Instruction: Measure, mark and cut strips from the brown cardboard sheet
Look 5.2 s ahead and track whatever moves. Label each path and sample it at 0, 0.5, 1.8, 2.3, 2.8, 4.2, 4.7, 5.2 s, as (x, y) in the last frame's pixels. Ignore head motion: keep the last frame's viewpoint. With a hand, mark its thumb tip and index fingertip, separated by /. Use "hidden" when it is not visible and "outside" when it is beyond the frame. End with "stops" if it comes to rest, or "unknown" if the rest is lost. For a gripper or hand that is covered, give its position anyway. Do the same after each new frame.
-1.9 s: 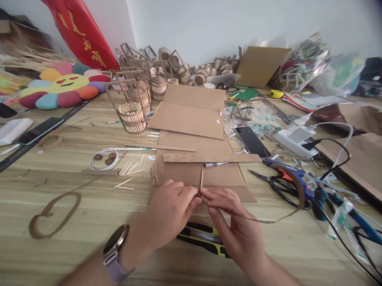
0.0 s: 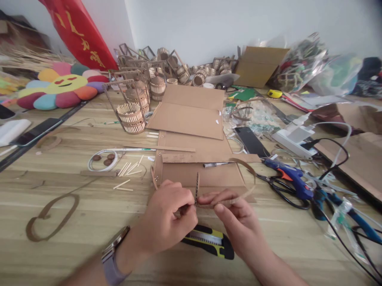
left hand: (187, 202)/(185, 217) (198, 198)/(189, 211) (192, 199)/(189, 213) (202, 202)/(194, 210) (198, 200)/(195, 211) (195, 196)/(191, 210) (189, 197)/(189, 211) (190, 199)/(186, 214)
right hand: (215, 205)/(212, 208) (215, 209)/(211, 210) (219, 210)/(208, 203) (211, 211)/(207, 215) (213, 207)/(212, 210) (210, 209)/(208, 209) (205, 213)/(201, 214) (213, 204)/(210, 207)

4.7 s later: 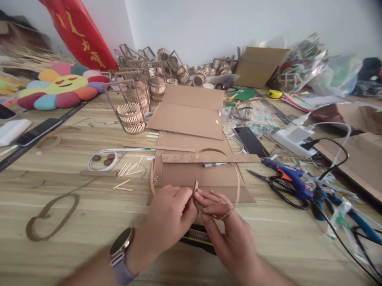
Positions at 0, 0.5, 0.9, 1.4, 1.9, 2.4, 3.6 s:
left hand: (188, 197)/(189, 211) (190, 199)/(186, 213) (187, 198)/(182, 214) (193, 198)/(189, 208) (195, 197)/(191, 211) stops
right hand: (205, 213)/(201, 214) (213, 204)/(210, 207) (205, 210)/(204, 212) (214, 205)/(213, 208) (211, 205)/(209, 207) (210, 208)/(208, 211) (212, 213)/(213, 211)

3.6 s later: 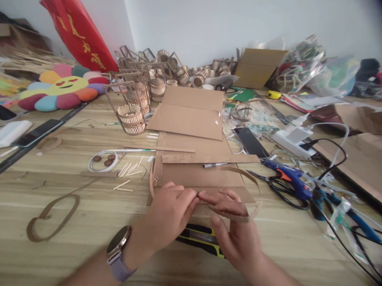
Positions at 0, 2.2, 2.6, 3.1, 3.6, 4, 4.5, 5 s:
thin curling cardboard strip: (198, 195) (122, 151) stops
straight narrow cardboard strip: (171, 149) (171, 149) (171, 149) (240, 114) (211, 128) (190, 124) (188, 123) (198, 120)
left hand: (197, 196)/(191, 208) (213, 254)/(241, 266) (175, 180)/(177, 176) (197, 177)/(198, 181) (216, 177)/(213, 185) (203, 163)/(198, 173) (204, 168)/(199, 172) (202, 175)/(199, 178)
right hand: (212, 213)/(213, 211) (203, 150)/(200, 148) (193, 146)/(192, 148) (231, 156)/(222, 161) (210, 165)/(205, 174) (209, 174)/(205, 175) (206, 176)/(202, 180) (203, 179)/(202, 187)

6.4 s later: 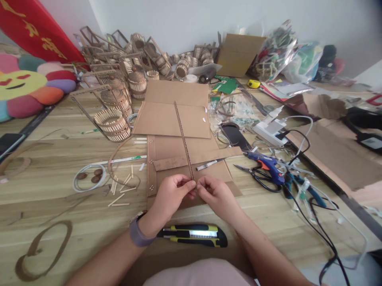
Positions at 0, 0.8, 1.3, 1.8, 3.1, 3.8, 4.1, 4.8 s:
straight narrow cardboard strip: (184, 141) (191, 146) (201, 144) (208, 145) (189, 154) (201, 155) (205, 159) (203, 156)
left hand: (196, 182)/(195, 185) (193, 187)/(190, 200) (188, 190)/(188, 199) (189, 189)/(188, 198) (194, 192)/(190, 203) (194, 191)/(188, 202) (194, 194)/(186, 202) (194, 188)/(195, 201)
right hand: (198, 187)/(200, 194) (199, 187)/(200, 192) (198, 188)/(198, 194) (204, 181)/(197, 182) (206, 187)/(204, 193) stops

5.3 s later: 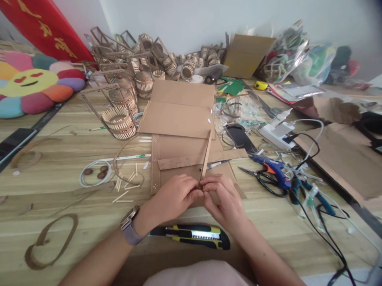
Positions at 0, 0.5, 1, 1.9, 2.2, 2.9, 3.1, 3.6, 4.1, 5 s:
left hand: (201, 190)/(196, 198) (196, 185)/(192, 197) (199, 187)/(195, 199) (202, 186)/(199, 199) (204, 188)/(199, 203) (204, 186)/(196, 200) (206, 189)/(196, 203) (204, 189)/(202, 198) (201, 189)/(198, 200) (201, 193)/(203, 203)
right hand: (207, 190)/(204, 194) (205, 186)/(201, 188) (207, 186)/(204, 189) (207, 187)/(204, 189) (217, 186)/(213, 190) (208, 186)/(204, 188) (213, 187)/(211, 192) (211, 188)/(209, 191) (204, 190)/(201, 193) (208, 193)/(207, 195)

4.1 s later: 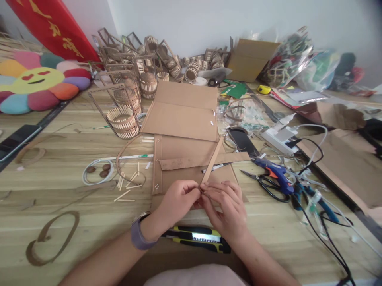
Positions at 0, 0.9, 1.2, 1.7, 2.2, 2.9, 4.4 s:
straight narrow cardboard strip: (212, 163) (204, 162) (208, 164) (209, 163) (214, 161) (211, 161) (202, 164)
left hand: (203, 191)/(200, 202) (203, 194)/(205, 205) (197, 194)/(197, 206) (209, 192)/(203, 205) (206, 191)/(202, 209) (207, 189)/(200, 204) (204, 193)/(196, 205)
right hand: (206, 192)/(203, 195) (211, 195)/(209, 197) (206, 197)/(204, 200) (214, 193)/(212, 193) (215, 190)/(214, 192) (210, 191)/(212, 187) (215, 188)/(211, 190)

